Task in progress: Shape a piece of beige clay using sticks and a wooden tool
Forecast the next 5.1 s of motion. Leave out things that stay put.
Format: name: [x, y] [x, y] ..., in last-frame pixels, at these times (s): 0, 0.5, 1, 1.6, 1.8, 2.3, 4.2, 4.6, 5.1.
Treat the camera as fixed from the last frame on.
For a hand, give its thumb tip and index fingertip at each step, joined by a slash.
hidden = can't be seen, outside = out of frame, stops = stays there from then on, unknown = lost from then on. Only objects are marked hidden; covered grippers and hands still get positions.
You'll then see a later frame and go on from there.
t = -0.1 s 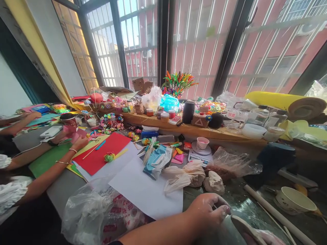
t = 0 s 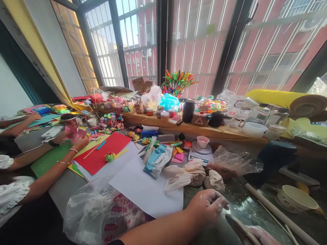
flat beige clay slab: hidden [233, 227] [240, 233] [250, 219] [244, 219] [239, 224] outside [246, 242] [246, 241]
left hand: [224, 204]/[230, 210] [229, 212]/[231, 213] [222, 196]/[226, 203] [249, 233]/[238, 211] [237, 227]/[239, 223] [240, 225]/[239, 223] [224, 187]/[222, 191] [229, 209]/[232, 211] outside/[243, 221]

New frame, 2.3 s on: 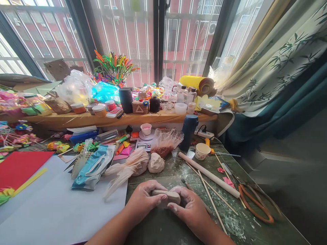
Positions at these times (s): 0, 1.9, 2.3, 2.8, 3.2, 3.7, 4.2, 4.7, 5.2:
flat beige clay slab: [167, 197] [208, 181] [170, 209] [171, 208] [172, 210] [173, 212] [177, 218] [177, 215] [176, 211]
pointed wooden sculpting tool: [188, 186] [188, 186] [188, 186] [188, 186] [188, 186] [188, 186] [194, 194] [191, 184] hidden
small beige clay strip: hidden [182, 189] [182, 189] [182, 189] [182, 189] [182, 189] [182, 189] [194, 191] [190, 184]
left hand: [166, 198]/[167, 195] [153, 172]/[156, 175] [161, 188]/[165, 187] [168, 227]/[172, 190] [168, 226]/[174, 199] [169, 225]/[179, 205] [167, 226]/[183, 207] [170, 223]/[179, 199] [173, 222]/[178, 195]
right hand: [169, 203]/[169, 200] [208, 212]/[206, 184] [179, 228]/[177, 196] [185, 213]/[180, 193] [200, 199]/[191, 188] [221, 204]/[214, 197] [195, 195]/[189, 190] [194, 183]/[190, 179] [190, 180]/[187, 177]

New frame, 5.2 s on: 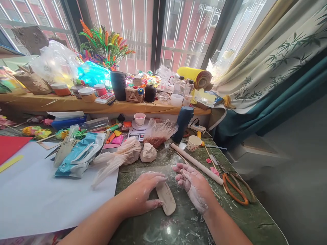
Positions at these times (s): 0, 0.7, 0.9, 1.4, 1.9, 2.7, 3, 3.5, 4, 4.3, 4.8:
wooden rolling pin: [196, 163] [196, 163] [196, 163] [196, 162] [168, 183] [168, 191] [169, 195] [170, 203] [168, 201] [170, 207] [170, 210]
left hand: [162, 208]/[169, 183] [160, 211]/[170, 184] [158, 212]/[167, 186] [167, 217]/[175, 183] [153, 178]/[159, 169] [156, 215]/[159, 181] [155, 228]/[160, 189] [149, 241]/[160, 199] [152, 235]/[159, 197] [153, 240]/[159, 207] [152, 240]/[161, 202]
right hand: [181, 169]/[178, 167] [143, 163]/[138, 147] [163, 164]/[160, 149] [209, 172]/[205, 165] [194, 194]/[183, 183] [193, 206]/[179, 187] [198, 218]/[180, 195] [203, 231]/[183, 209] [188, 221]/[179, 198] [191, 233]/[180, 207] [193, 235]/[180, 211]

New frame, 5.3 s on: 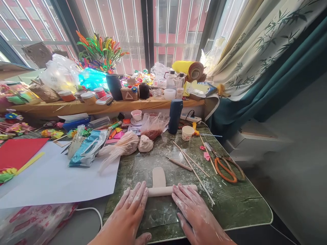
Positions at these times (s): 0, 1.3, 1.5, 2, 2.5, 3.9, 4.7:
flat beige clay slab: [159, 180] [159, 180] [159, 180] [159, 180] [159, 182] [162, 171] [157, 162]
wooden rolling pin: [161, 191] [157, 167] [159, 169] [160, 182] [201, 157] [207, 159] [207, 159]
left hand: [146, 232]/[151, 192] [150, 163]/[149, 155] [148, 170]/[149, 159] [139, 183]/[144, 168] [156, 203]/[160, 168] [160, 185]/[167, 182] [155, 159]/[153, 156]
right hand: [184, 214]/[170, 195] [161, 164]/[163, 151] [163, 173]/[163, 156] [178, 189]/[166, 182] [214, 165]/[208, 161] [168, 198]/[167, 174] [170, 197]/[167, 174]

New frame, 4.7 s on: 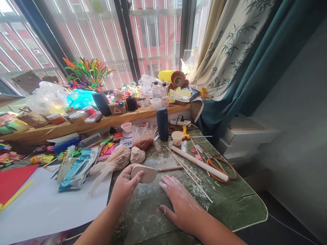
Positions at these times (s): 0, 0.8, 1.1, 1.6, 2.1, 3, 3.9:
flat beige clay slab: [144, 174] [151, 183] [145, 185] [148, 184] stops
left hand: [144, 171]/[143, 168] [152, 180]/[152, 171] [144, 173]/[145, 163] [161, 198]/[157, 171] [170, 193]/[164, 167] [150, 196]/[149, 169] [151, 205]/[144, 171]
right hand: [163, 209]/[160, 185] [156, 193]/[155, 188] [161, 194]/[157, 187] [172, 175]/[165, 169] [171, 172]/[167, 172] [156, 196]/[155, 176] [149, 211]/[157, 177]

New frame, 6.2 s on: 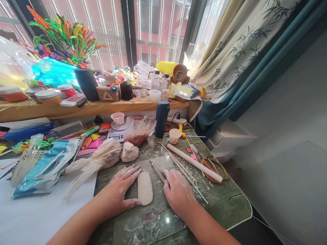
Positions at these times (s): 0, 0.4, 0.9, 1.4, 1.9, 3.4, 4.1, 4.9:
flat beige clay slab: [145, 188] [145, 188] [145, 189] [145, 189] [148, 181] [146, 183] [146, 186] [147, 182]
pointed wooden sculpting tool: [159, 174] [151, 173] [151, 173] [151, 173] [151, 173] [151, 173] [163, 161] hidden
left hand: [139, 202]/[143, 171] [138, 205]/[143, 171] [141, 206]/[148, 171] [144, 182]/[144, 167] [135, 182]/[140, 176] [138, 186]/[141, 186] [135, 185]/[143, 183] [139, 187]/[141, 178]
right hand: [169, 180]/[163, 171] [190, 178]/[191, 183] [157, 207]/[149, 192] [155, 205]/[153, 181] [155, 184]/[150, 183] [153, 186]/[153, 188] [170, 171]/[165, 169] [154, 186]/[151, 182]

